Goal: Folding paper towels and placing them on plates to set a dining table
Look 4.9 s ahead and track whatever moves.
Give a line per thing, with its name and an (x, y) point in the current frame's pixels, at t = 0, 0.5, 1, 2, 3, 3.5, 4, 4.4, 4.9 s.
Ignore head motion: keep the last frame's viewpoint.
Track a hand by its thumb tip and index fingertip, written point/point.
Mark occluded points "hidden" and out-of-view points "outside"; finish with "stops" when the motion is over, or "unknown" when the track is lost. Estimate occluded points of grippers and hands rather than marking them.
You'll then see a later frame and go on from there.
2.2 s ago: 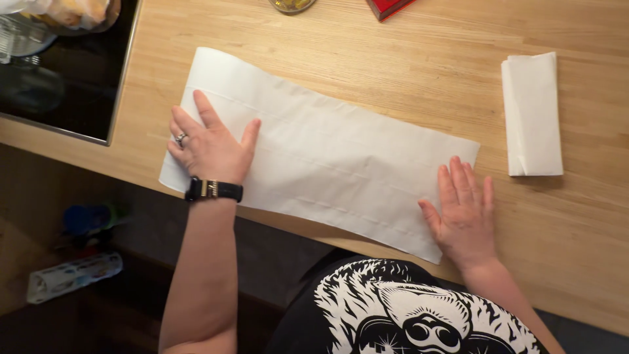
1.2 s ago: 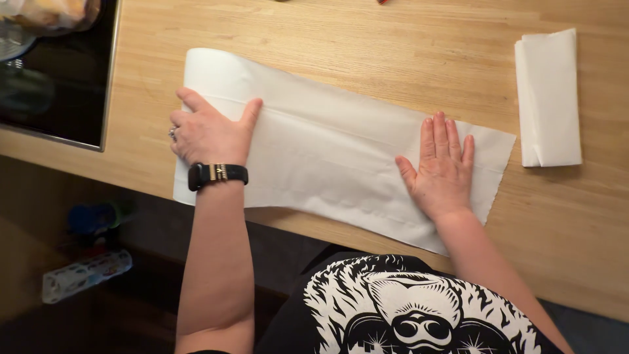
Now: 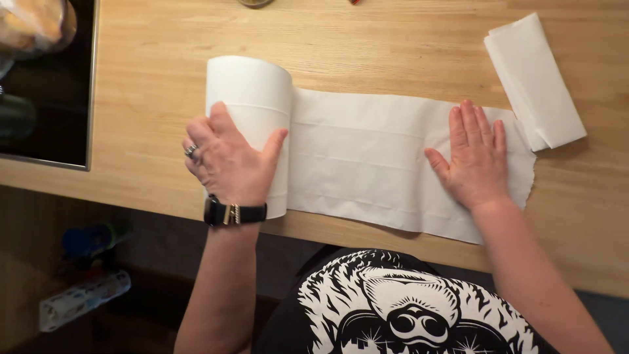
white paper towel roll: (248, 133) (227, 127) (230, 140) (230, 140) (230, 140) (195, 133) (123, 119) (114, 118) (226, 129)
single paper towel sheet: hidden hidden (453, 169) (456, 182) (473, 204) (464, 212) (457, 213) stops
left hand: (283, 135)/(214, 106) (242, 138)/(183, 105) (373, 138)/(374, 99) (375, 137)/(366, 98) (334, 147)/(321, 111) (261, 142)/(210, 105) (153, 126)/(66, 109) (157, 140)/(60, 106) (190, 128)/(151, 125)
right hand: (426, 153)/(456, 111) (423, 148)/(444, 109) (381, 140)/(390, 103) (388, 142)/(408, 104) (430, 201)/(466, 171) (414, 205)/(446, 172) (432, 212)/(461, 183) (427, 211)/(452, 184) (269, 149)/(291, 131)

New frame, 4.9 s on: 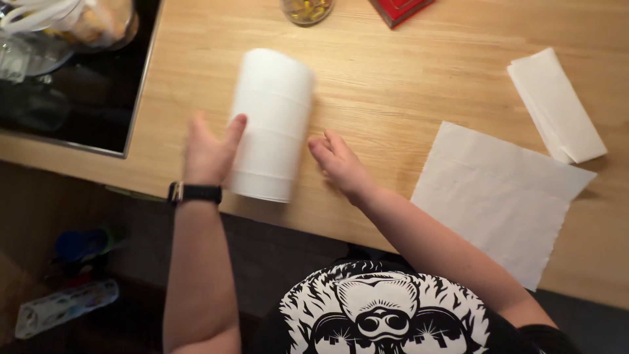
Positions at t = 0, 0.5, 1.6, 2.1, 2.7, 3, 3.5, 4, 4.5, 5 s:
white paper towel roll: (270, 125) (292, 105) (296, 82) stops
single paper towel sheet: (499, 200) (499, 200) (501, 203) (484, 203) (628, 211) (519, 218) (482, 207) (481, 198) stops
left hand: (243, 119)/(203, 114) (313, 176)/(270, 115) (421, 255)/(441, 206) (440, 148)/(453, 123) (475, 168)/(489, 170) (427, 232)/(424, 242) (401, 213)/(401, 209) (412, 178)/(398, 180) stops
right hand: (313, 143)/(327, 133) (320, 176)/(326, 85) (495, 252)/(513, 227) (556, 180)/(578, 174) outside (566, 291)/(560, 283) (529, 244)/(529, 239) (531, 206)/(534, 207) (529, 205)/(537, 206) (520, 202)/(534, 203)

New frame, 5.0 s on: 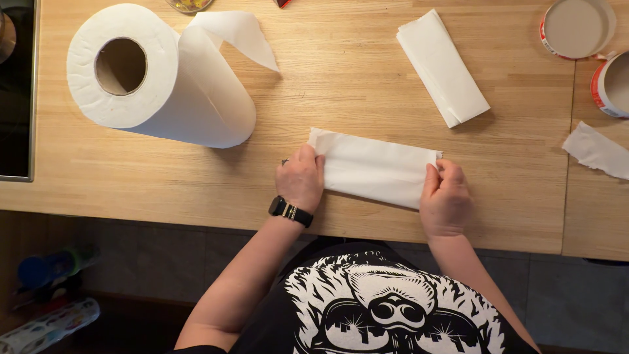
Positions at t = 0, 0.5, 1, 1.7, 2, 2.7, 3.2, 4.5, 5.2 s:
single paper towel sheet: (375, 169) (375, 169) (385, 192) (380, 180) (377, 187) (381, 173) stops
left hand: (323, 158)/(312, 163) (321, 157)/(309, 159) (403, 179)/(400, 180) (320, 219)/(319, 228) (317, 211)/(324, 201) (326, 162)/(321, 172) (330, 160)/(320, 171) (333, 158)/(320, 166) (368, 175)/(360, 139)
right hand: (429, 166)/(440, 165) (429, 167)/(438, 167) (389, 208)/(431, 169) (435, 243)/(412, 232) (417, 223)/(418, 208) (433, 184)/(431, 198) (432, 183)/(432, 196) (432, 184)/(441, 188) (396, 184)/(395, 169)

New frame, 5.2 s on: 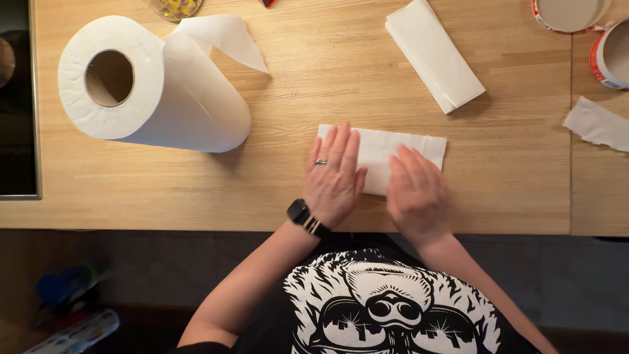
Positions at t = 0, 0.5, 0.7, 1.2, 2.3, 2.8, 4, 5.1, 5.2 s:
single paper towel sheet: (380, 161) (380, 164) (379, 164) (376, 168) (368, 200) (366, 188) (404, 182) (398, 159) (398, 159)
left hand: (366, 167)/(355, 131) (364, 167)/(348, 131) (351, 164)/(334, 128) (355, 219)/(360, 170) (336, 226)/(346, 219) (318, 191)/(316, 188) (403, 174)/(403, 167) (374, 204)/(368, 203) (375, 202)/(367, 200)
right hand: (394, 174)/(392, 158) (387, 183)/(410, 146) (399, 182)/(426, 145) (383, 229)/(394, 181) (411, 235)/(401, 206) (415, 185)/(414, 183) (402, 191)/(415, 177) (417, 209)/(423, 208) (414, 208)/(425, 208)

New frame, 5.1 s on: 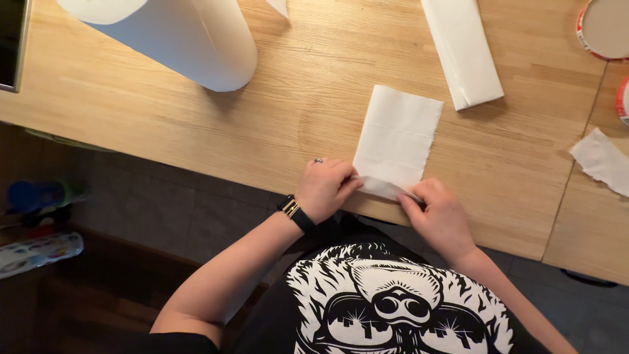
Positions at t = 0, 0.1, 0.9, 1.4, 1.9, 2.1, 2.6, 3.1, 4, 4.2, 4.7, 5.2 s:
single paper towel sheet: (396, 143) (396, 143) (398, 143) (397, 140) (373, 160) (373, 162) (358, 180) (363, 168) (367, 168) (367, 169) (369, 176) (416, 127)
left hand: (360, 182)/(354, 179) (361, 180)/(354, 177) (359, 182)/(341, 177) (372, 197)/(375, 186) (389, 221)/(384, 211) (362, 214)/(384, 194) (361, 208)/(363, 207) (326, 165)/(323, 161) (339, 145)/(320, 146) (336, 148)/(317, 149) (357, 168)/(341, 162) (402, 183)/(392, 204)
right hand: (401, 198)/(407, 199) (398, 196)/(409, 200) (395, 202)/(379, 184) (386, 221)/(400, 182) (386, 225)/(391, 195) (390, 223)/(394, 196) (398, 224)/(388, 206) (406, 180)/(404, 182) (409, 173)/(421, 178) (407, 174)/(435, 160) (378, 227)/(407, 179) (432, 177)/(451, 195)

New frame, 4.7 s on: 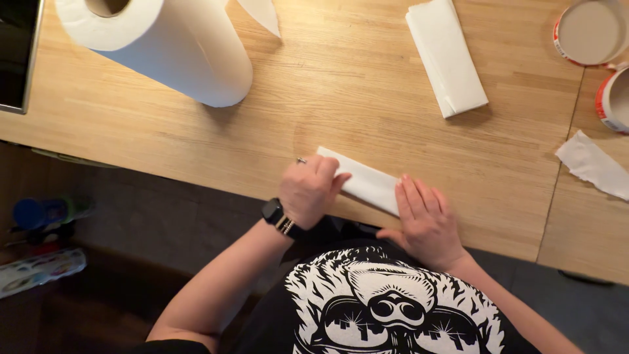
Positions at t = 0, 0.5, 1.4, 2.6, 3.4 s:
single paper towel sheet: (362, 183) (404, 134) (420, 97) (439, 67) (429, 93)
stack of folded paper towels: (446, 58) (446, 58) (446, 58) (455, 77) (433, 109)
left hand: (349, 175)/(334, 169) (391, 188)/(383, 209) (419, 65)/(405, 76) (423, 20)/outside (444, 76)/(426, 102)
right hand: (372, 232)/(398, 184) (421, 181)/(440, 198) (452, 131)/(451, 139) (446, 74)/(493, 58) (416, 108)/(430, 111)

